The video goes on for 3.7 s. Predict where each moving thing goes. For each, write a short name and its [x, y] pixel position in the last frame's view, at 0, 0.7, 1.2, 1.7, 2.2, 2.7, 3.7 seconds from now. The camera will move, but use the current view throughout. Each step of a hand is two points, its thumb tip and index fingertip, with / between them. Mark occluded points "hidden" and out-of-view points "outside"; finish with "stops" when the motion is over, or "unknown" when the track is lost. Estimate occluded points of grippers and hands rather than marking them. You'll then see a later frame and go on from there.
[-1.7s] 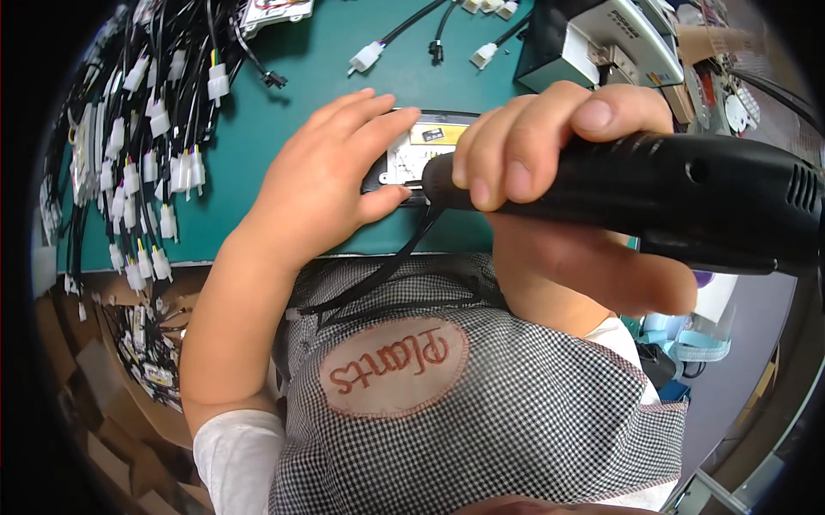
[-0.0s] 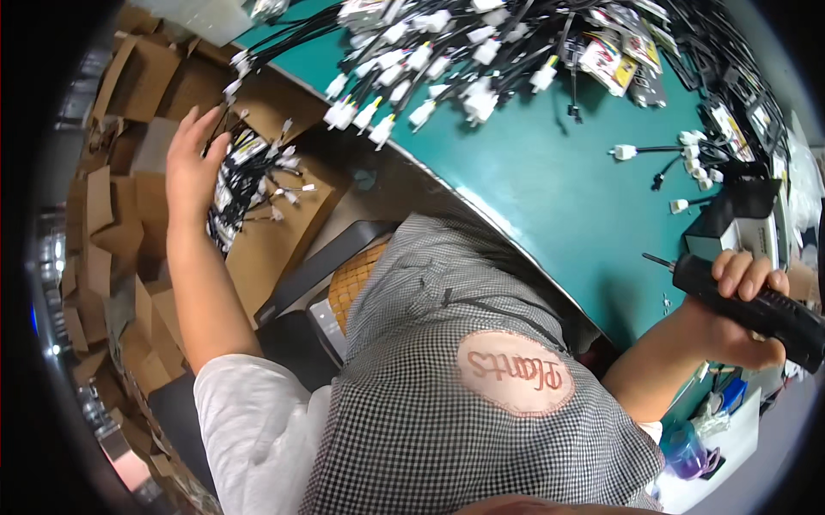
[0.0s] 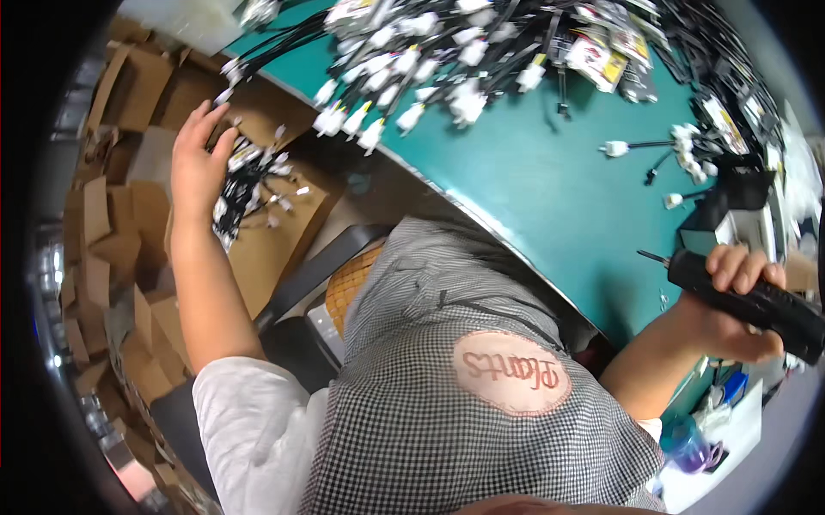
black electric screwdriver: [748, 301] [760, 297] [769, 302] [762, 312] [758, 303] [757, 312] [760, 309]
black rectangular plastic frame: hidden hidden hidden [583, 210] [575, 229] [593, 188] [590, 250]
left hand: [223, 133]/[217, 106] [666, 30]/[672, 12] outside [579, 291]/[598, 288] [548, 250]/[575, 244] [577, 183]/[607, 164] outside
right hand: [771, 373]/[772, 265] [753, 337]/[741, 252] [769, 342]/[747, 259] [781, 365]/[786, 294] [781, 356]/[782, 285] [780, 367]/[787, 299] [779, 353]/[778, 284]

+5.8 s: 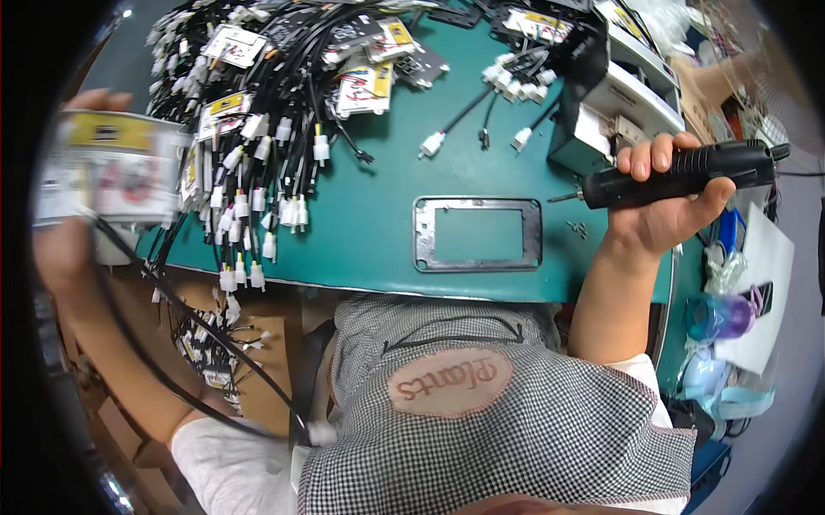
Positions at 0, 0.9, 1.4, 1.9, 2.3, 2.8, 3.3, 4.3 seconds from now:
black electric screwdriver: [677, 175] [694, 222] [714, 224] [722, 189] [714, 169] [663, 182] [664, 183] [703, 217]
white and yellow display module with cables: [110, 167] [489, 231] [495, 224] [505, 229] stops
right hand: [737, 203]/[684, 138] [753, 280]/[715, 188] [769, 292]/[741, 197] [786, 239]/[743, 154] [787, 209]/[727, 132] [695, 258]/[631, 152] [674, 212]/[618, 150] [762, 296]/[714, 179]

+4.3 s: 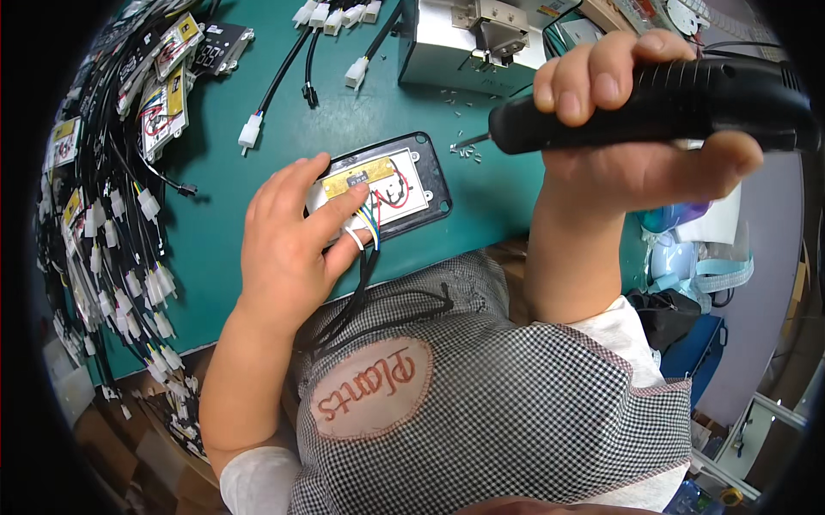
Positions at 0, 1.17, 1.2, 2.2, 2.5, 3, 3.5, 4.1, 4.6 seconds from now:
black electric screwdriver: [651, 106] [607, 184] [613, 186] [647, 246] [633, 245] [578, 198] [574, 179] [643, 115] [636, 24]
white and yellow display module with cables: [369, 192] [364, 196] [364, 196] [348, 203] [348, 203] [364, 196] stops
left hand: [353, 235]/[357, 191] [344, 235]/[354, 186] [342, 236]/[352, 186] [422, 251]/[428, 263] [437, 284]/[441, 267] [319, 241]/[322, 199] [328, 244]/[324, 201] stops
right hand: [756, 210]/[664, 46] [700, 304]/[631, 133] [708, 306]/[643, 136] [746, 332]/[731, 220] [747, 318]/[716, 210] [640, 321]/[548, 137] [630, 306]/[514, 126] [733, 223]/[644, 52] [775, 75]/outside

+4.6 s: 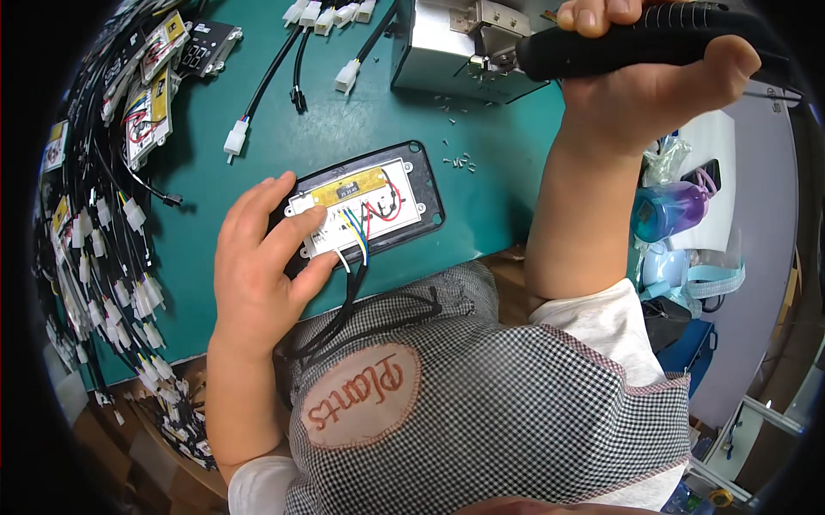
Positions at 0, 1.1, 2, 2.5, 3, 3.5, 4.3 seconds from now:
black electric screwdriver: [651, 41] [353, 298] [502, 80] [498, 67] [559, 50] [580, 34] [576, 65]
white and yellow display module with cables: [356, 207] [319, 220] hidden hidden hidden hidden hidden
black rectangular plastic frame: hidden hidden hidden hidden outside outside [333, 219]
left hand: [320, 258]/[310, 212] [339, 242]/[320, 184] [176, 489]/[152, 488] [84, 266]/[70, 252] outside outside [344, 283]/[347, 247]
right hand: [793, 111]/outside [386, 423]/[272, 229] [715, 159]/outside [635, 138]/[440, 21] [588, 153]/[444, 44] [628, 120]/[472, 23] [711, 129]/[570, 16]

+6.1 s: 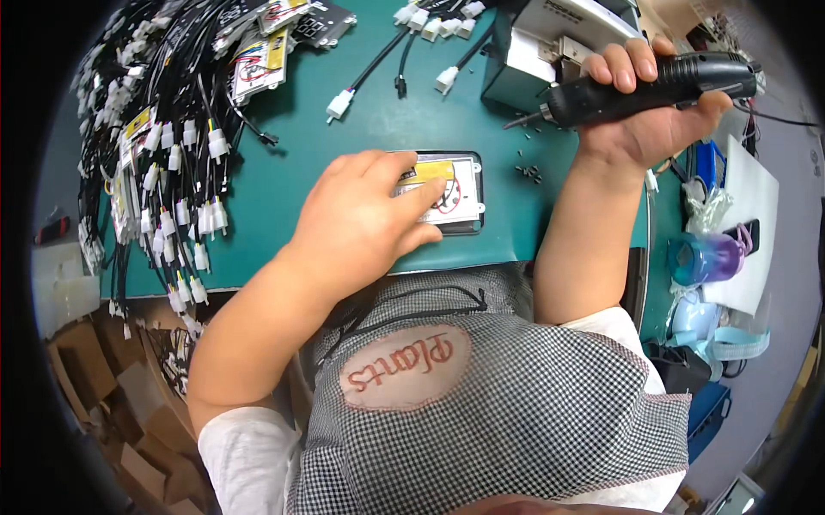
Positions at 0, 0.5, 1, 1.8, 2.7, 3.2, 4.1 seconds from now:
black electric screwdriver: [651, 88] [658, 96] [713, 110] [628, 111] [665, 119] [697, 77] [699, 107]
left hand: [417, 237]/[433, 187] [401, 223]/[415, 188] stops
right hand: [727, 121]/[667, 52] [748, 141]/[682, 53] [791, 199]/[737, 69] [741, 225]/[606, 58] [732, 190]/[645, 73] [782, 110]/[698, 42] [789, 158]/[716, 64]

